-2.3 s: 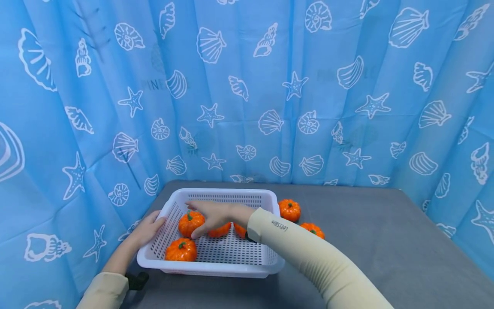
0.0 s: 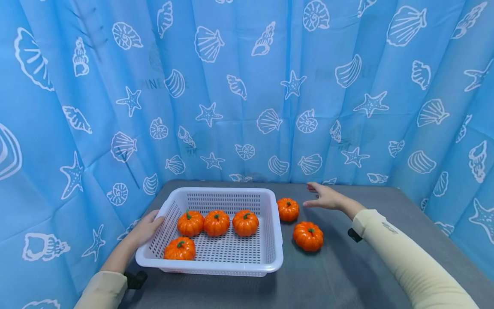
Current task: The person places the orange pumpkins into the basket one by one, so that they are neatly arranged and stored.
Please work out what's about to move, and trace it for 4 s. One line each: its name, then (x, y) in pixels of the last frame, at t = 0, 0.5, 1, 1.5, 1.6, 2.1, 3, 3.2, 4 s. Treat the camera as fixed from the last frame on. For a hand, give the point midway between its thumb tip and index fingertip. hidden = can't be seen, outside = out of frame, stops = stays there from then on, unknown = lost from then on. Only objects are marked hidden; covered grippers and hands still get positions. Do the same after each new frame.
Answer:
right hand: (309, 194) (320, 206) (329, 217) (328, 225) (327, 225) (326, 230) (318, 233) (318, 233) (314, 234)

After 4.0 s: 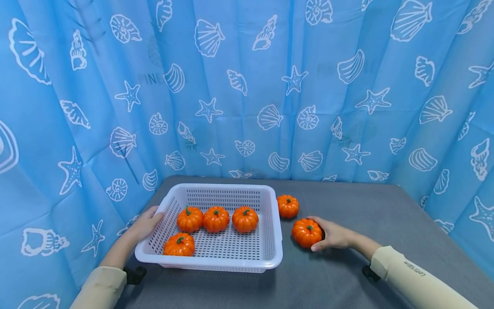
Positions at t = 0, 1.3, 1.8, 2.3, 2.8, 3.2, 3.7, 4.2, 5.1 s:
orange pumpkin: (306, 233) (308, 230) (310, 226) (310, 218) (308, 206) (299, 197) (280, 193) (260, 190) (219, 193)
right hand: (314, 231) (314, 228) (316, 224) (315, 218) (312, 206) (302, 197) (283, 194) (264, 191) (224, 195)

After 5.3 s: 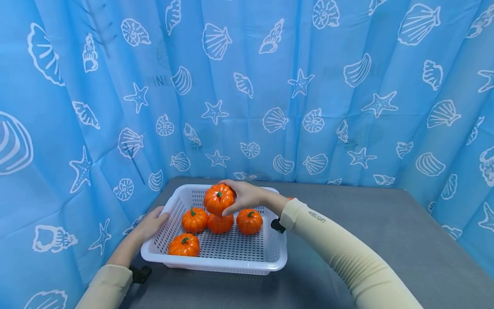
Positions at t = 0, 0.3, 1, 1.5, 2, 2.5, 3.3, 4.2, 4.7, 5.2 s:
orange pumpkin: (219, 199) (214, 212) (210, 239) (212, 245) stops
right hand: (223, 201) (217, 214) (215, 238) (217, 246) (219, 246) (220, 247) (220, 245) (250, 196) (278, 185) (298, 196)

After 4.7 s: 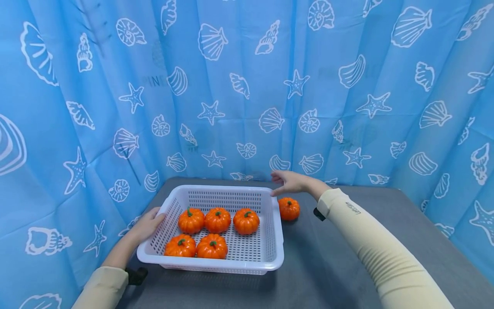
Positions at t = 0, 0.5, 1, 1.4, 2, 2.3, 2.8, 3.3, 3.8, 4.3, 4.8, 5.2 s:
orange pumpkin: (289, 209) (289, 209) (289, 209) (288, 207) (288, 207) (288, 207) (292, 191) (277, 182) (256, 199) (244, 228) (243, 243) (242, 246)
right hand: (275, 185) (295, 195) (295, 206) (295, 208) (293, 207) (293, 208) (297, 193) (281, 183) (260, 201) (248, 230) (247, 244) (246, 247)

